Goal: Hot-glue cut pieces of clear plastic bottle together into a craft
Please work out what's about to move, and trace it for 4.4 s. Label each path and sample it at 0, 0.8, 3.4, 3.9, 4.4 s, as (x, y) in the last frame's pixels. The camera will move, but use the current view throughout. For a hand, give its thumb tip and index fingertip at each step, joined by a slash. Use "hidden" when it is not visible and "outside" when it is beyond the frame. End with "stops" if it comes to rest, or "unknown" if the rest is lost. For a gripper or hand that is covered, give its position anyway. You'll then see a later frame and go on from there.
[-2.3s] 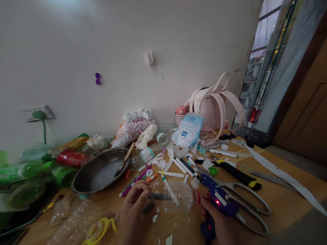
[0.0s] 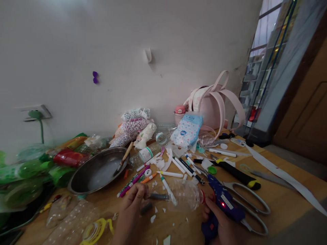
left hand: (146, 185)/(145, 198) (149, 191)/(147, 180) (145, 183)/(135, 182) (149, 189)/(143, 189) (143, 183)/(142, 187)

